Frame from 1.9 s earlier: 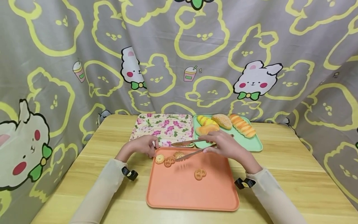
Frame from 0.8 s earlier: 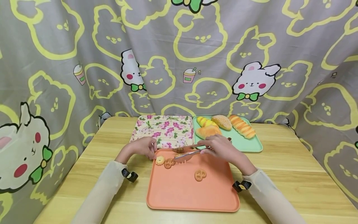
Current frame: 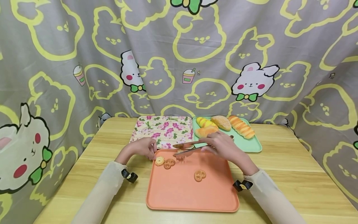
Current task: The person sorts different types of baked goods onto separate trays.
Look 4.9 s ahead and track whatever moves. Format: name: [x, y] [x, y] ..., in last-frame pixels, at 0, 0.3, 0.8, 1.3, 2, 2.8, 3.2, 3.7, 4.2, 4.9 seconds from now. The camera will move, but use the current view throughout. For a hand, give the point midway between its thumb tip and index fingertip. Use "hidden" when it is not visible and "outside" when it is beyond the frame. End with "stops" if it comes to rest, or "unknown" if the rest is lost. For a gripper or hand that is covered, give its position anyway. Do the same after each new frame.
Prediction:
metal tongs: [197, 146] [197, 144] [199, 138] [199, 124] [195, 120] [194, 123] [194, 123] [194, 121] [190, 132] [187, 154]
golden round cookie: [181, 151] [181, 149] [182, 141] [183, 127] [182, 121] [183, 125] [183, 125] stops
right hand: [200, 147] [201, 146] [205, 138] [203, 126] [195, 120] [195, 124] [195, 124] [198, 122] [195, 133] [190, 153]

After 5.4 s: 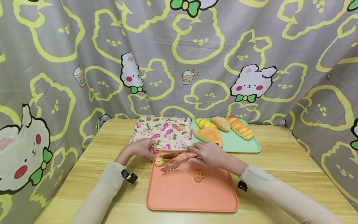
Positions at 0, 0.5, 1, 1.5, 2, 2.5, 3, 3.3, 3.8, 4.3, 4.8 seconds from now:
metal tongs: [186, 156] [185, 156] [185, 155] [187, 143] [189, 128] [189, 126] [189, 129] stops
brown pretzel cookie: [168, 163] [169, 162] [169, 161] [171, 147] [174, 129] [176, 127] [177, 129] [178, 130] stops
right hand: [188, 156] [187, 156] [188, 157] [192, 145] [192, 131] [192, 129] [192, 131] stops

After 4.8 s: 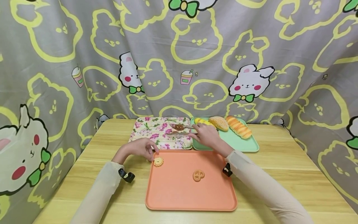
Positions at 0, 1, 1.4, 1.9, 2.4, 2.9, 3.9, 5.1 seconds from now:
metal tongs: [189, 130] [183, 146] [179, 154] [177, 155] [180, 155] [183, 154] [186, 131] [181, 128]
pale round cookie: [158, 162] [158, 162] [158, 162] [158, 162] [161, 161] [164, 160] [167, 133] [164, 130]
right hand: [191, 133] [188, 147] [182, 154] [179, 157] [184, 157] [187, 155] [192, 134] [184, 131]

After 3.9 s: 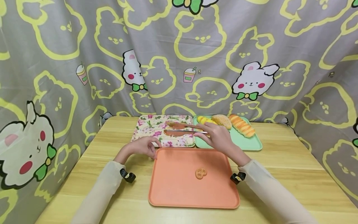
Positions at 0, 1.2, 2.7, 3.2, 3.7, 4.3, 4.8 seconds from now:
metal tongs: [189, 129] [183, 126] [186, 126] [200, 133] [210, 151] [212, 159] [211, 157]
right hand: [194, 132] [187, 129] [188, 127] [207, 135] [218, 150] [221, 157] [219, 155]

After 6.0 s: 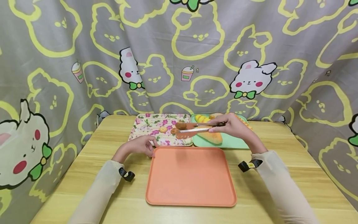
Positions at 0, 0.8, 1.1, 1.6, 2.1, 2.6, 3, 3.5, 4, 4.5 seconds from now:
metal tongs: [200, 128] [184, 118] [182, 118] [181, 119] [181, 121] [181, 122] [190, 119] [223, 124] [248, 150] [250, 154]
golden pretzel cookie: [182, 132] [167, 124] stops
right hand: [209, 128] [187, 119] [185, 120] [184, 121] [183, 123] [184, 123] [193, 120] [231, 127] [259, 150] [260, 154]

